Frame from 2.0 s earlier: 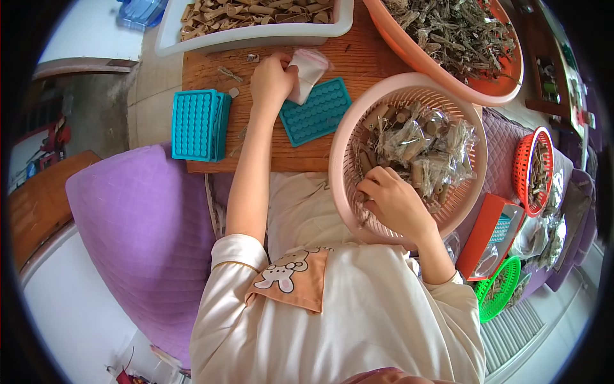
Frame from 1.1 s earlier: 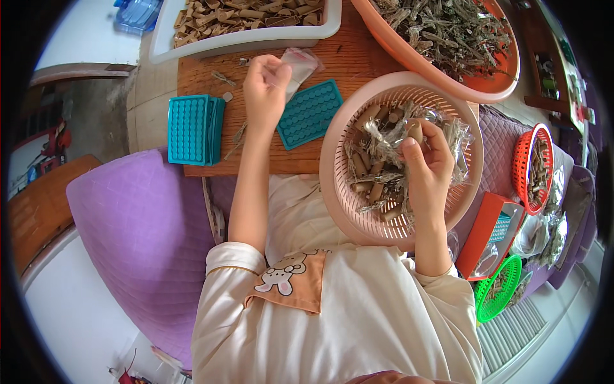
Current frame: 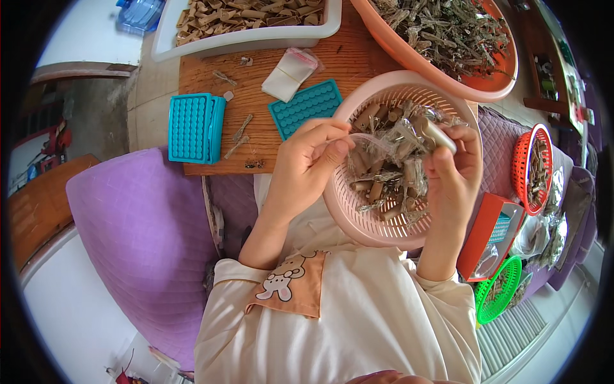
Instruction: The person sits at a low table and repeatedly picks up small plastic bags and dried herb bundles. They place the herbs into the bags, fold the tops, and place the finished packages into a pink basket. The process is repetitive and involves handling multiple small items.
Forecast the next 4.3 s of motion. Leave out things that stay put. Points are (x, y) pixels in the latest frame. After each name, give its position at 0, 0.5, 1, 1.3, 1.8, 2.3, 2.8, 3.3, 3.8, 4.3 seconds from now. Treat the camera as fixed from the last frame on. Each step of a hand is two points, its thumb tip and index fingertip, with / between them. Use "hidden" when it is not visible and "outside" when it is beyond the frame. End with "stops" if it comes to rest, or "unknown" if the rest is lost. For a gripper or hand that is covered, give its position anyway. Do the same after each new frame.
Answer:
brown cylinder with twine bundle: (437, 136) (410, 141) (376, 158) (359, 156) (363, 151) (367, 175) (369, 200) (371, 174) (364, 188) (419, 178)
small clear plastic bag: (369, 154) (365, 156) (361, 161) (366, 154) (370, 146) (362, 190) (369, 200) (376, 172) (373, 186) (430, 184)
left hand: (346, 143)/(350, 141) (360, 171)/(355, 141) (368, 179)/(362, 141) (364, 170)/(361, 139) (373, 165)/(354, 126) (353, 151)/(359, 142) (358, 167)/(365, 156) (307, 152)/(312, 148) (360, 162)/(354, 157) (337, 158)/(335, 157)
right hand: (442, 148)/(450, 130) (414, 157)/(428, 127) (377, 171)/(386, 141) (361, 189)/(367, 152) (378, 147)/(369, 139) (365, 170)/(358, 147) (371, 176)/(363, 154) (390, 163)/(377, 143) (394, 153)/(377, 145) (465, 163)/(451, 176)

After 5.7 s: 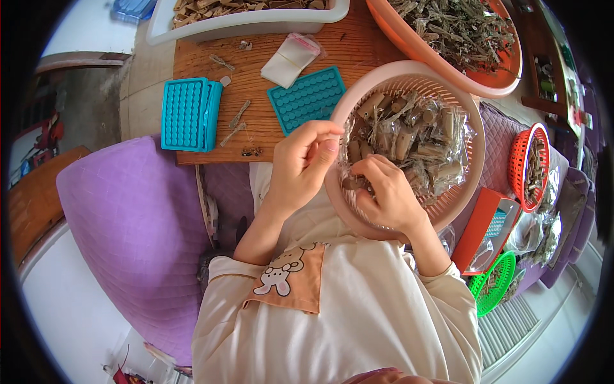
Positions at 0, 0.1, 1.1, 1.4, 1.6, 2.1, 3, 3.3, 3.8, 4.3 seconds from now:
brown cylinder with twine bundle: (355, 182) (369, 185) (360, 155) (358, 165) (354, 174) (393, 192) (380, 143) (379, 142) (392, 137) (406, 128)
left hand: (336, 141)/(338, 134) (351, 146)/(344, 123) (352, 155)/(344, 143) (323, 143)/(345, 149) (327, 146)/(340, 147) (348, 146)/(339, 140) (354, 162)/(353, 154) (366, 153)/(356, 144) (288, 50)/(280, 47) (287, 47)/(283, 44)
right hand: (363, 188)/(360, 174) (368, 197)/(362, 178) (357, 164)/(385, 126) (346, 178)/(343, 151) (350, 189)/(343, 166) (395, 198)/(399, 181) (378, 146)/(380, 130) (380, 148)/(375, 130) (392, 143)/(391, 123) (403, 138)/(405, 116)

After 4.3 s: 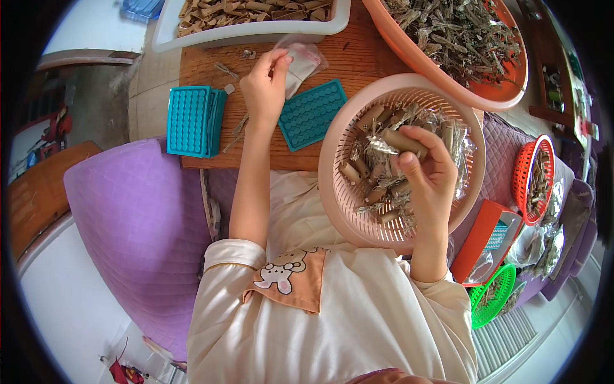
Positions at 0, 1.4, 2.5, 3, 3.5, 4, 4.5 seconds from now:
brown cylinder with twine bundle: (402, 143) (377, 159) (354, 157) (369, 168) (360, 172) (350, 175) (362, 186)
small clear plastic bag: (296, 58) (365, 180) (363, 160) (375, 164) (358, 143) (354, 177) (364, 186)
left hand: (288, 57)/(285, 53) (359, 191)/(366, 156) (359, 167)/(360, 146) (364, 158)/(366, 141) (363, 169)/(376, 147) (268, 106)/(269, 101) (357, 172)/(347, 160)
right hand: (398, 153)/(402, 131) (392, 166)/(397, 143) (354, 177)/(366, 151) (398, 186)/(369, 137) (371, 164)/(363, 139) (366, 189)/(362, 161) (375, 176)/(357, 154)

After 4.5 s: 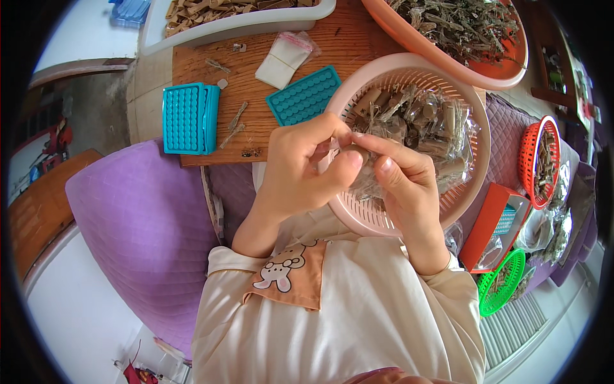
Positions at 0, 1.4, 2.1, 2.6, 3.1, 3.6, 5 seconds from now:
brown cylinder with twine bundle: (363, 173) (441, 137) hidden hidden hidden hidden hidden
small clear plastic bag: (365, 173) (443, 137) hidden hidden hidden hidden hidden
brown cylinder with twine bundle: hidden hidden (351, 181) (413, 182) (405, 153) (382, 166) (450, 136)
small clear plastic bag: hidden hidden hidden (280, 45) (360, 155) (307, 133) (361, 144)
left hand: (354, 158)/(344, 146) (239, 97)/(252, 117) (283, 50)/(272, 47) (266, 40)/(267, 46) (341, 169)/(346, 133) (306, 147)/(313, 133) (348, 168)/(339, 140)
right hand: (373, 161)/(353, 140) (490, 139)/(482, 130) (358, 196)/(352, 178) (412, 190)/(399, 173) (406, 150)/(390, 142) (384, 176)/(374, 152) (441, 154)/(458, 125)

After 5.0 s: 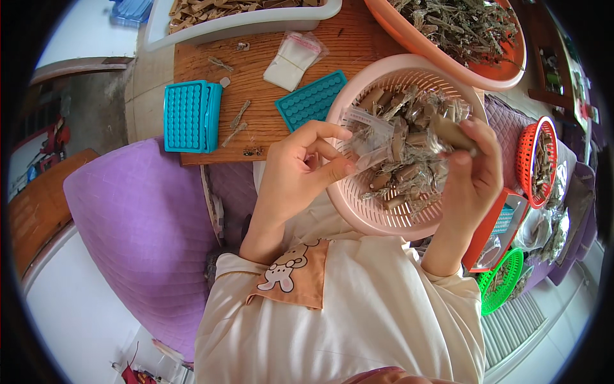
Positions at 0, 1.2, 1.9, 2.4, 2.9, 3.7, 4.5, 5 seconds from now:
brown cylinder with twine bundle: (453, 134) (390, 162) (377, 170) (374, 156) hidden hidden (371, 176) (377, 174)
small clear plastic bag: (366, 142) (370, 164) (382, 158) (380, 149) (379, 164) (376, 192) (373, 174) (382, 172)
left hand: (353, 165)/(344, 138) (375, 187)/(370, 156) (381, 181)/(372, 155) (371, 163)/(353, 131) (358, 167)/(365, 158) (379, 180)/(369, 164) (296, 105)/(290, 101) (373, 149)/(354, 142)
right hand: (445, 152)/(461, 124) (398, 172)/(402, 144) (374, 200)/(380, 163) (394, 146)/(380, 134) (375, 189)/(372, 163) (379, 170)/(378, 149) (385, 172)/(379, 156) (400, 154)/(383, 142)

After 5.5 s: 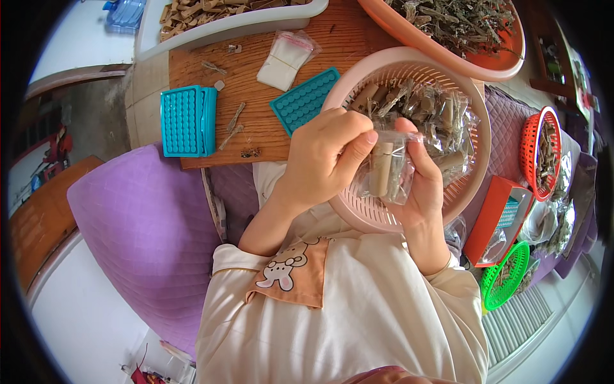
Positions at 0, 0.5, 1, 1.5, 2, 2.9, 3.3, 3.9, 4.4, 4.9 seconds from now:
brown cylinder with twine bundle: hidden hidden hidden (353, 179) (386, 180) (378, 162) (373, 193) (385, 144) (382, 144) (391, 125)
small clear plastic bag: hidden hidden hidden hidden hidden hidden hidden hidden (288, 50) (272, 44)
left hand: (374, 140)/(367, 137) (359, 169)/(355, 162) (316, 177)/(314, 174) (330, 167)/(321, 160) (341, 165)/(334, 166) (333, 177)/(327, 172) (325, 145)/(316, 147) (328, 114)/(316, 109) (279, 45)/(272, 48) (275, 55)/(272, 48)
right hand: (422, 136)/(396, 122) (431, 160)/(423, 171) (365, 162)/(369, 152) (362, 191)/(349, 173) (369, 203)/(370, 168) (368, 165)/(370, 149) (375, 188)/(378, 172) (388, 153)/(382, 133) (383, 150)/(379, 132) (395, 140)/(394, 113)

